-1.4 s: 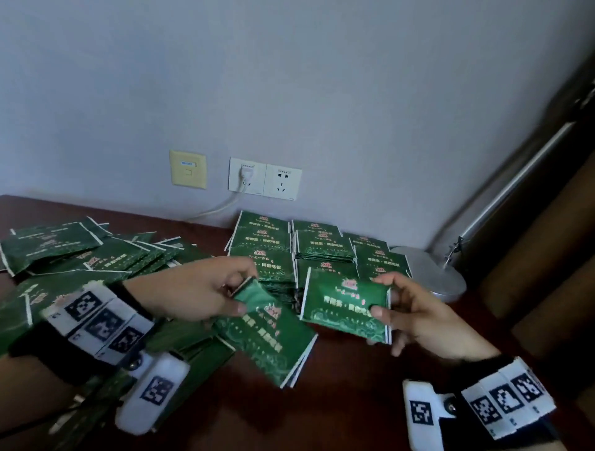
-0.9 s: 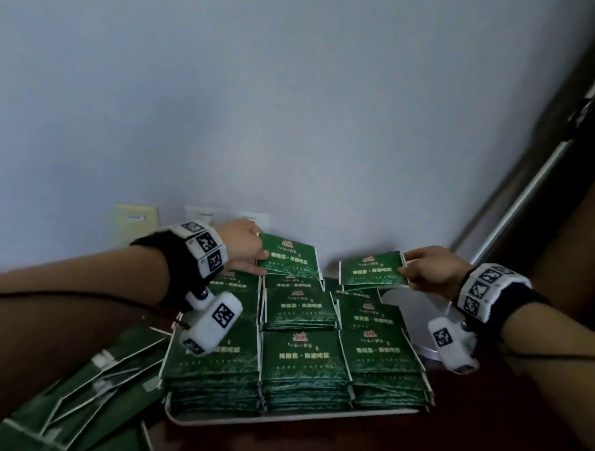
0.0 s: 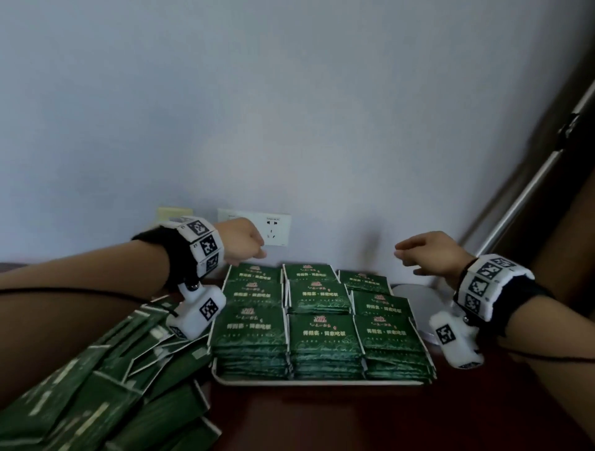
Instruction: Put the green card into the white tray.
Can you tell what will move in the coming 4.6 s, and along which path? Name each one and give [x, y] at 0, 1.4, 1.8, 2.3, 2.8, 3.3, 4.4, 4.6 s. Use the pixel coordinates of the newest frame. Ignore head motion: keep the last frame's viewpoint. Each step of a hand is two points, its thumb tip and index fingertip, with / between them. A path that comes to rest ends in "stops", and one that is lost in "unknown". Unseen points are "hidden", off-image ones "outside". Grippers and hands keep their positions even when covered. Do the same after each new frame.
green packet: hidden hidden [188, 445] outside outside [216, 440] [383, 267] [378, 247]
green packet: hidden outside outside outside outside [301, 442] [417, 301] [414, 290]
left hand: [266, 251]/[264, 243] [162, 394]/[142, 407] [181, 426]/[215, 370] outside/[198, 438] outside/[225, 399] [203, 402]/[207, 394] [358, 244]/[363, 248] [356, 236]/[359, 242]
right hand: [396, 254]/[395, 251] [194, 441]/[200, 444] [309, 398]/[295, 394] outside outside/[296, 422] [320, 444]/[313, 424] [439, 306]/[432, 290] [435, 297]/[432, 282]

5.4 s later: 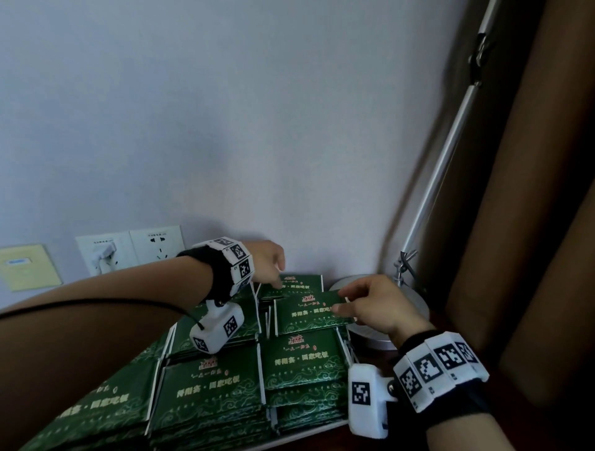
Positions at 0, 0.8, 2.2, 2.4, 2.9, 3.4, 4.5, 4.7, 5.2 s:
green packet: [311, 312] [300, 315] stops
left hand: [280, 285]/[279, 271] [292, 291]/[281, 288] [259, 254]/[268, 249] [178, 300]/[186, 295] outside unknown
right hand: [329, 314]/[336, 298] [334, 327]/[332, 315] [326, 282]/[327, 269] [254, 312]/[254, 292] outside outside outside outside outside

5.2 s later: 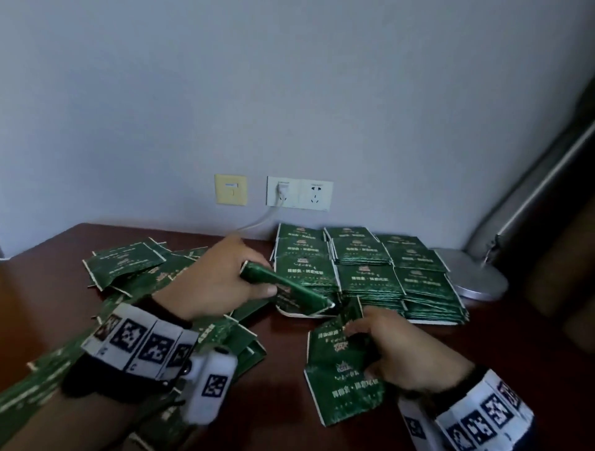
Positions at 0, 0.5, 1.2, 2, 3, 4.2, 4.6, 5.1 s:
green packet: [288, 288] [366, 258] [295, 234] [300, 243] stops
green packet: [342, 367] [383, 382] [360, 219] [299, 226] stops
green packet: hidden hidden hidden hidden hidden [82, 387] [75, 374] [259, 267]
green packet: hidden hidden hidden hidden [160, 343] [175, 346] [205, 344] [328, 300]
left hand: [276, 293]/[272, 294] [361, 256]/[356, 252] [278, 231]/[285, 228] [295, 246]/[287, 242] [131, 332]/[133, 304] [41, 448]/[71, 350] [64, 382]/[63, 384] [251, 231]/[241, 261]
right hand: [359, 375]/[334, 329] [407, 368]/[386, 342] [378, 226]/[380, 217] [312, 225]/[321, 212] [187, 315]/[191, 315] [196, 348]/[177, 303] [213, 332]/[199, 310] [326, 270]/[322, 258]

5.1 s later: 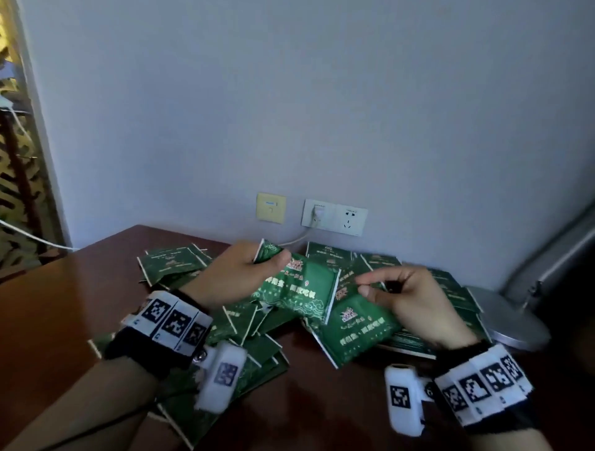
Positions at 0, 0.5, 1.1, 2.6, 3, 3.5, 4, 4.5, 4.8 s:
green packet: [296, 282] [375, 315] [378, 317] [447, 269] [443, 283] [452, 284] [449, 287] [442, 289] [442, 289]
green packet: [355, 321] [407, 353] [412, 358] [471, 309] [451, 318] [452, 313] [452, 317] stops
left hand: [292, 248]/[281, 274] [375, 274]/[366, 285] [373, 273]/[372, 279] [425, 249]/[442, 249] [426, 272]/[433, 274] [444, 297]/[439, 288] [435, 297]/[438, 292] [400, 314]/[406, 304] [276, 302]/[273, 297]
right hand: [356, 292]/[353, 281] [416, 362]/[416, 350] [418, 339]/[416, 323] [498, 316]/[502, 295] [471, 322]/[476, 301] [464, 338]/[465, 304] [467, 351]/[467, 316] [478, 351]/[476, 318] [412, 333]/[418, 312]

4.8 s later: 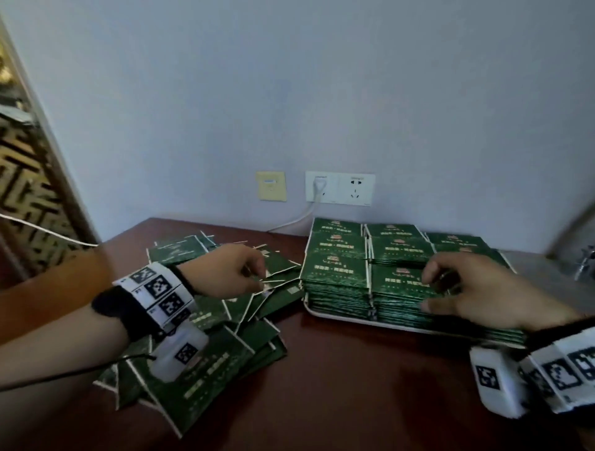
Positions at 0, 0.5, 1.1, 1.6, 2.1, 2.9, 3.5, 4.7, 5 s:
green packet: hidden [192, 306] [180, 311] [184, 311] [209, 295] [347, 180] [342, 212] [398, 227] [398, 229]
green packet: hidden [185, 380] [183, 380] [212, 373] [267, 317] [464, 179] [473, 221] [473, 232] [469, 233]
left hand: [268, 285]/[265, 280] [179, 352]/[183, 309] [160, 356]/[169, 297] [155, 329]/[159, 292] [191, 294]/[193, 288] [328, 191]/[323, 176] [328, 221]/[321, 206] [379, 227]/[381, 227] [377, 231]/[381, 231]
right hand: [422, 312]/[429, 288] [193, 362]/[211, 326] [225, 364]/[183, 331] [242, 350]/[220, 317] [277, 296]/[285, 293] [486, 203]/[484, 198] [506, 239]/[499, 233] [501, 245]/[489, 240] [498, 245]/[484, 244]

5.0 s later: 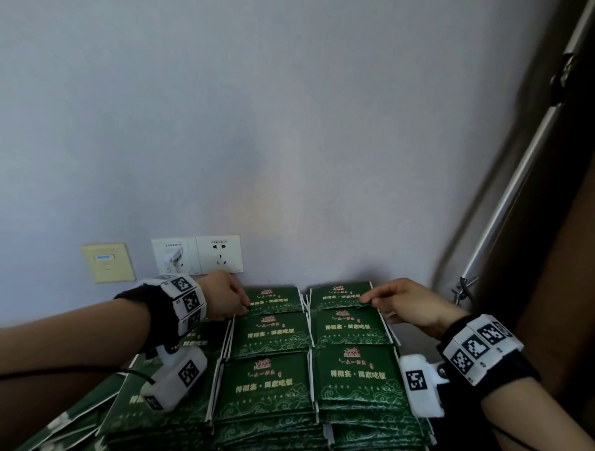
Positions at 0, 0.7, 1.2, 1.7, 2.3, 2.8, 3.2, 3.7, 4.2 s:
green packet: [341, 296] [328, 301] stops
green packet: hidden hidden outside outside outside outside outside [126, 330] [159, 339]
green packet: hidden hidden outside outside outside outside outside [200, 288] [196, 294]
left hand: [244, 307]/[248, 307] [110, 383]/[107, 385] outside outside outside outside outside [125, 336]/[123, 298] [155, 342]/[158, 321]
right hand: [375, 302]/[361, 303] [301, 359]/[287, 342] outside outside outside outside outside [238, 295]/[229, 267] [215, 288]/[222, 270]

